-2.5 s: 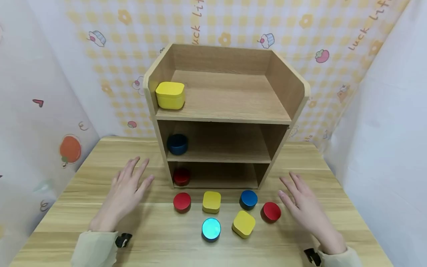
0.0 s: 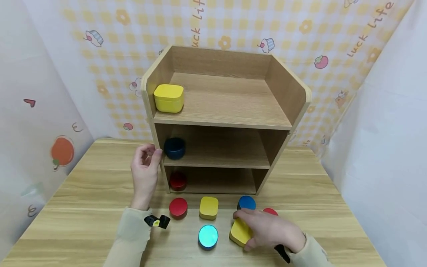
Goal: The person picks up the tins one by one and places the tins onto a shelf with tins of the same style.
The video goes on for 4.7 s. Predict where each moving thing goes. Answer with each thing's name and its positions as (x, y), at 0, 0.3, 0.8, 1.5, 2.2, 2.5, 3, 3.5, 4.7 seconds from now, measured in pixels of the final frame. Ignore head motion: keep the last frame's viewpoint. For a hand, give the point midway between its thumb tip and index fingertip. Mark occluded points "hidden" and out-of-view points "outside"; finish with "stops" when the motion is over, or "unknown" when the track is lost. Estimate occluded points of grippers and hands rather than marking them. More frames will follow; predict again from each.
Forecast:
yellow square tin: (240, 232) (240, 234) (242, 226) (249, 200) (253, 171) (253, 154) (239, 109) (228, 97) (224, 100)
right hand: (236, 237) (236, 236) (240, 227) (249, 202) (254, 173) (252, 156) (236, 111) (228, 95) (220, 100)

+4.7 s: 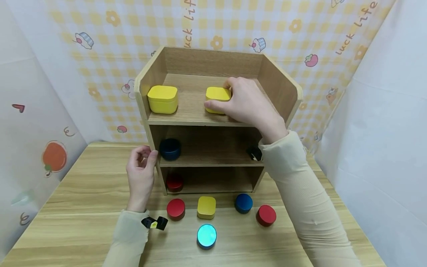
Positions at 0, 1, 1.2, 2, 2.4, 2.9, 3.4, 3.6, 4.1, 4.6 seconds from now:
right hand: (214, 100) (226, 111) (229, 130) (215, 181) (209, 191) (207, 197) (201, 202) (200, 203) (199, 206) (199, 207)

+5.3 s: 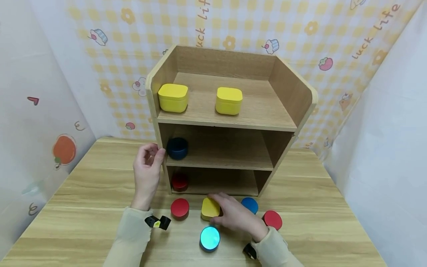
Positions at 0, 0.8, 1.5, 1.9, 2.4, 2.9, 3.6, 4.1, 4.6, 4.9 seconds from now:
yellow square tin: (211, 208) (211, 207) (210, 209) (220, 204) (226, 206) (247, 192) (275, 150) (279, 120) (279, 109) (277, 108)
right hand: (206, 210) (206, 209) (205, 210) (215, 206) (222, 208) (244, 193) (273, 151) (277, 119) (276, 106) (273, 104)

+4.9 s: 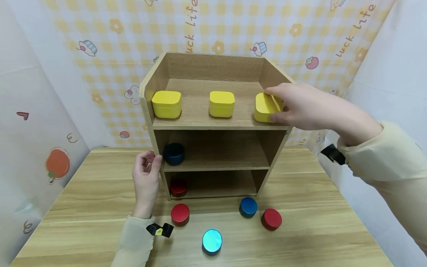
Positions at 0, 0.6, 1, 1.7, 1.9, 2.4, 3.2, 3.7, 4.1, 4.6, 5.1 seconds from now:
right hand: (264, 104) (265, 105) (265, 105) (250, 104) (251, 107) (249, 148) (219, 200) (207, 224) (204, 238) (206, 244) (208, 246)

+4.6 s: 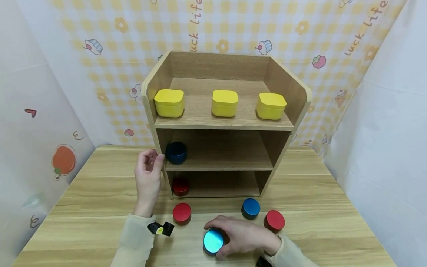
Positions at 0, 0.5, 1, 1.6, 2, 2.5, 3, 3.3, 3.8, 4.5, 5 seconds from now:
blue round tin: (213, 242) (214, 242) (214, 242) (218, 211) (219, 189) (217, 172) (217, 158) (220, 155) (220, 153) stops
right hand: (207, 244) (209, 246) (208, 246) (213, 214) (214, 192) (213, 173) (214, 158) (216, 154) (216, 151) (214, 150) (216, 148)

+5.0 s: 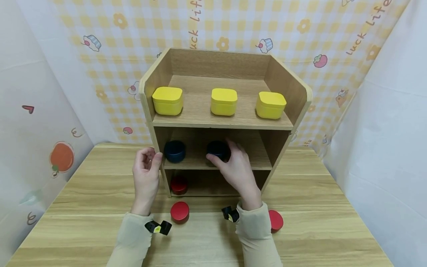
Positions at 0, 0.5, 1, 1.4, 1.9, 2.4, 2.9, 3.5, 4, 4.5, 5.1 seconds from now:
blue round tin: (248, 208) (248, 208) (248, 208) (248, 208) (248, 208) (248, 208) (249, 207) (249, 207) (246, 206) (245, 202) (236, 187)
right hand: (215, 147) (218, 148) (223, 160) (230, 182) (236, 199) (241, 208) (247, 210) (246, 210) (244, 207) (242, 204) (233, 190)

